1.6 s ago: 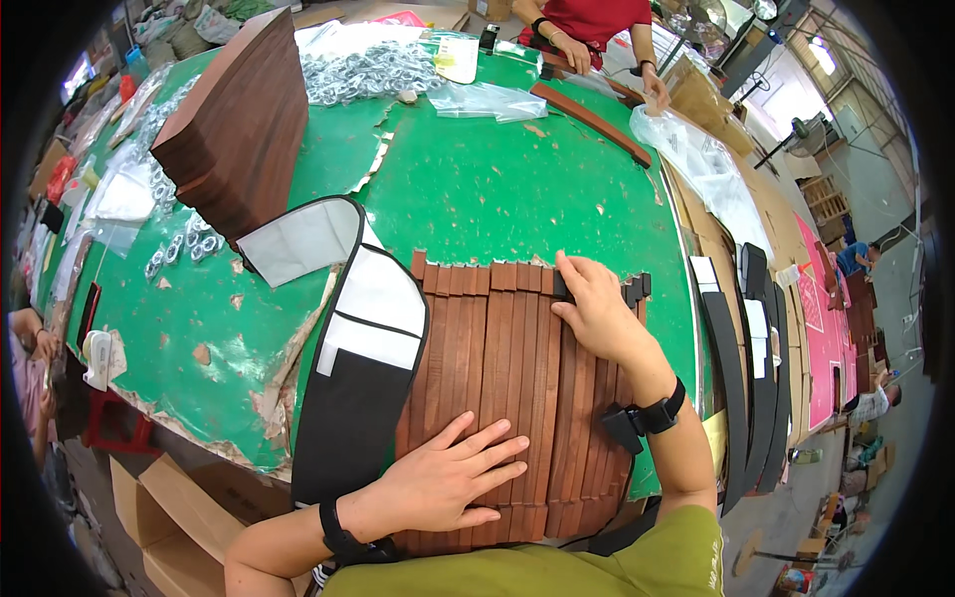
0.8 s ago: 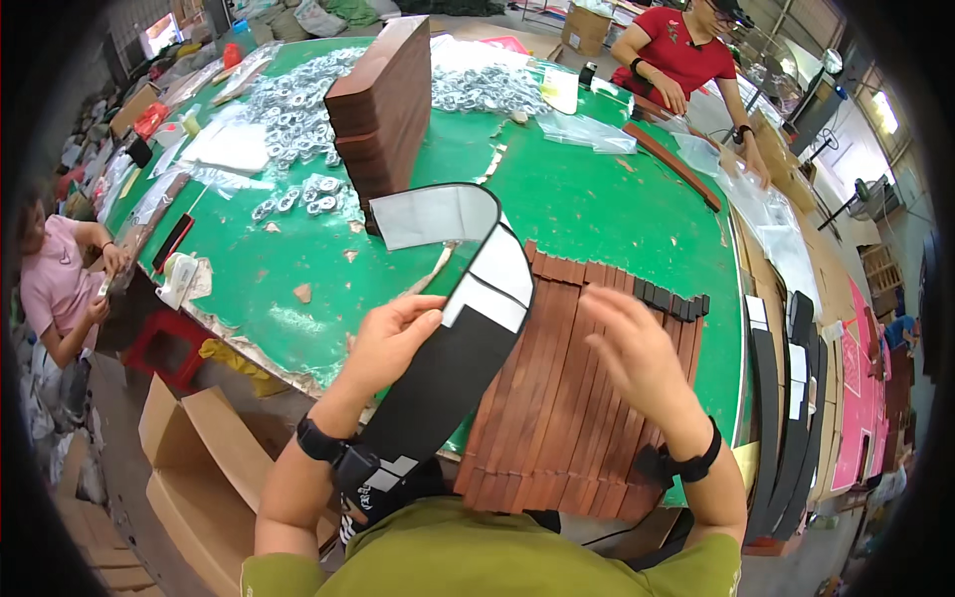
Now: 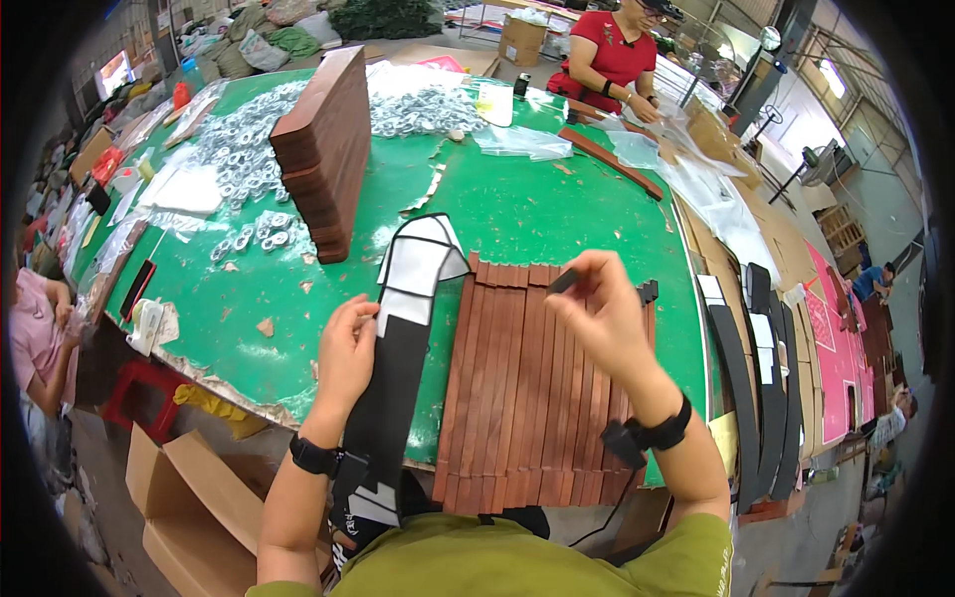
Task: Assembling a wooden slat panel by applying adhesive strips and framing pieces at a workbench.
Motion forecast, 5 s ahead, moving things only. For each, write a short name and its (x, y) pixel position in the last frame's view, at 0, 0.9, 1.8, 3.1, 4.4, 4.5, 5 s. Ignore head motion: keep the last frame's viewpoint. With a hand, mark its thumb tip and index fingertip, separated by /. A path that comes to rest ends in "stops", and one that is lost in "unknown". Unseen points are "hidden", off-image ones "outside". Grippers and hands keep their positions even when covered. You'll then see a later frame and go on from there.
long black foam adhesive sheet with white backing: (403, 321) (446, 337) stops
small black foam pad: (563, 281) (579, 286) (583, 286) (578, 272) (572, 284) stops
right hand: (551, 298)/(568, 269) (577, 297)/(576, 272) (584, 303)/(582, 269) (574, 281)/(580, 255) (571, 296)/(571, 271) stops

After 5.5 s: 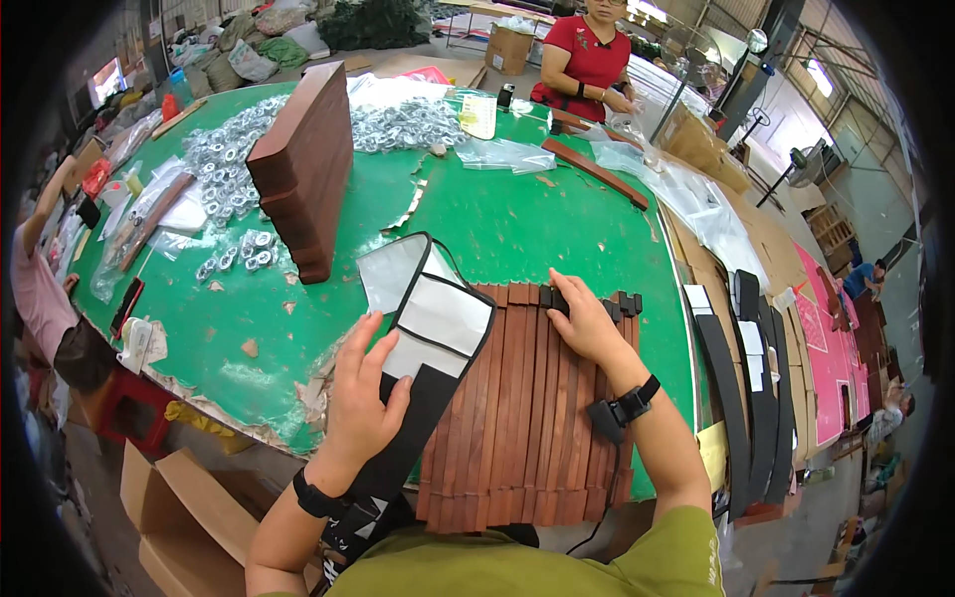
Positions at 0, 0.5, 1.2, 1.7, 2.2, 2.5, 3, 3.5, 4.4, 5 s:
small black foam pad: (548, 298) (548, 299) (567, 279) (551, 301) stops
left hand: (402, 382)/(396, 336) (528, 462)/(549, 413) (528, 463)/(547, 415) (531, 463)/(546, 407) unknown
right hand: (553, 311)/(554, 271) (545, 310)/(545, 284) (563, 283)/(569, 279) (551, 311)/(552, 297) (549, 311)/(551, 291) unknown

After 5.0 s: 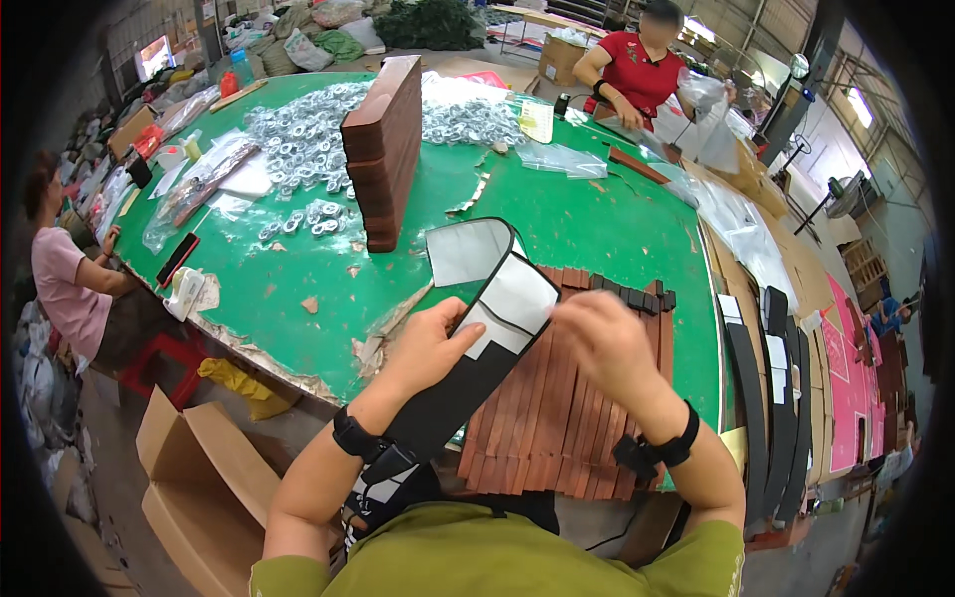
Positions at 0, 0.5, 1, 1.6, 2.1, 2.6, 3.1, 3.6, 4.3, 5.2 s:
long black foam adhesive sheet with white backing: (485, 337) (435, 307) (419, 297) (419, 297) (419, 297) (419, 297) (442, 312) (476, 333) (414, 300) (414, 300)
small black foam pad: hidden (500, 346) (601, 273) (587, 274) (586, 274) (593, 281) (593, 281) (593, 281) hidden hidden
small black foam pad: hidden hidden hidden hidden hidden hidden hidden (512, 324) (582, 276) (577, 274)
left hand: (483, 329)/(469, 327) (416, 290)/(409, 289) (534, 425)/(556, 381) (547, 469)/(568, 422) (548, 467)/(566, 422) (535, 454)/(558, 411) (418, 321)/(410, 306) (466, 336)/(472, 322) (531, 447)/(551, 402) (529, 445)/(548, 401)
right hand: (562, 336)/(558, 306) (503, 355)/(505, 343) (602, 293)/(602, 264) (584, 299)/(586, 273) (583, 299)/(583, 272) (584, 303)/(582, 263) (594, 310)/(581, 278) (518, 345)/(518, 320) (583, 295)/(585, 272) (580, 293)/(579, 271)

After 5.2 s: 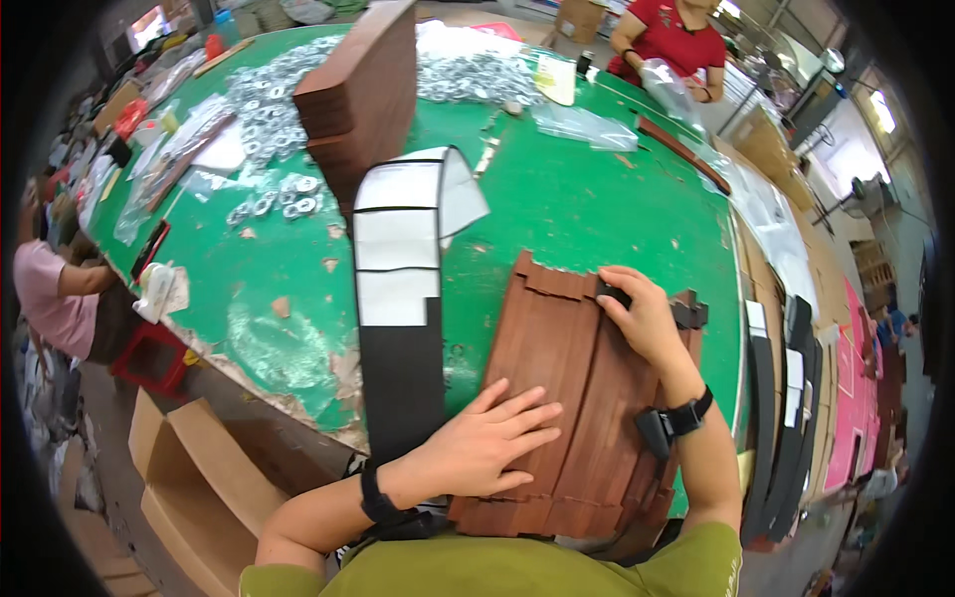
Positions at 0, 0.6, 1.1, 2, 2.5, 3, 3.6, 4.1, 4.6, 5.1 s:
long black foam adhesive sheet with white backing: (400, 316) (400, 316) (400, 316) (400, 316) (400, 316) (400, 316) (400, 316) (400, 316) (400, 316) (381, 338)
left hand: (530, 478)/(556, 432) (548, 465)/(573, 425) (556, 458)/(578, 417) (123, 442)/(114, 457) (120, 532)/(133, 561) (105, 490)/(101, 503) (182, 452)/(172, 435) (371, 490)/(375, 426) (384, 429)/(334, 383) (377, 430)/(331, 392)
right hand: (604, 301)/(605, 275) (624, 296)/(615, 263) (627, 290)/(617, 259) (622, 297)/(612, 259) (625, 295)/(613, 257) (626, 296)/(614, 258) (633, 302)/(621, 263) (649, 295)/(666, 234) (759, 338)/(777, 298) (620, 571)/(603, 543)

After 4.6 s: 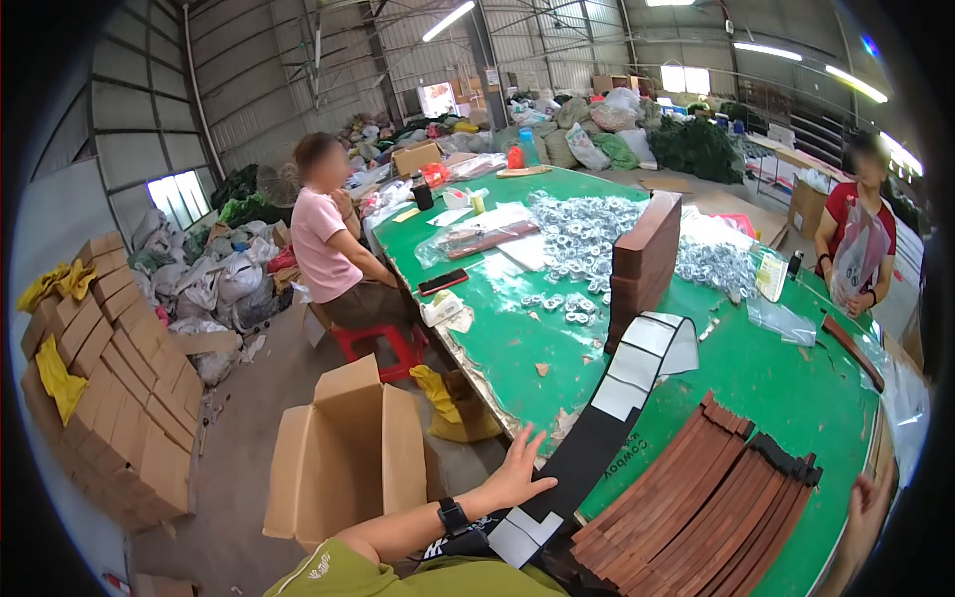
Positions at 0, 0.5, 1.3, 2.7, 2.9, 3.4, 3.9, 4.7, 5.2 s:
long black foam adhesive sheet with white backing: (610, 406) (602, 406) (595, 397) (591, 441) (578, 431) (565, 414) (592, 415) (641, 434) (641, 434)
small black foam pad: hidden hidden hidden hidden (608, 459) (593, 432) (804, 390) (749, 446) (748, 444)
left hand: (553, 482)/(542, 433) (548, 480)/(536, 438) (540, 469)/(537, 440) (569, 443)/(586, 443) (565, 424)/(573, 435) (563, 409)/(586, 417) (587, 410)/(579, 382) (626, 542)/(676, 524) (621, 549)/(675, 529)
right hand: (852, 499)/(877, 462) outside outside (600, 488)/(632, 447) (597, 461)/(615, 426) (588, 451)/(593, 415) (779, 401)/(798, 376) (742, 456)/(750, 434) (741, 455)/(750, 432)

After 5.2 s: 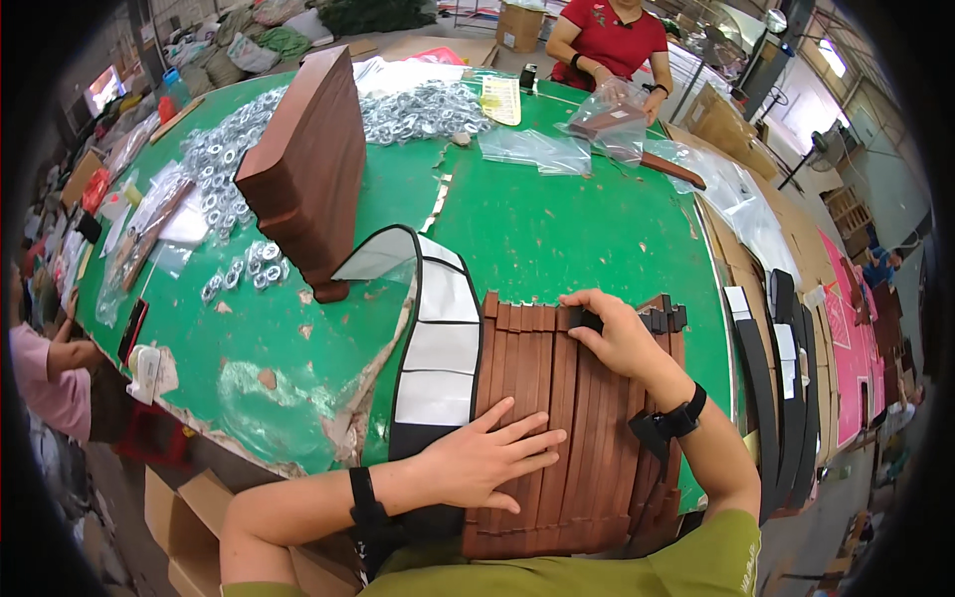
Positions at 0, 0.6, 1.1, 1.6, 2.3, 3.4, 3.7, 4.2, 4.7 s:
long black foam adhesive sheet with white backing: (434, 400) (434, 400) (434, 400) (434, 400) (434, 400) (434, 400) (434, 400) (434, 400) (453, 407)
right hand: (573, 332)/(569, 302) (565, 338)/(563, 305) (564, 335)/(560, 301) (566, 335)/(561, 304) (580, 318)/(572, 291) (585, 324)/(577, 289) (586, 326)/(576, 290) (574, 327)/(566, 275) (484, 460)/(467, 442)

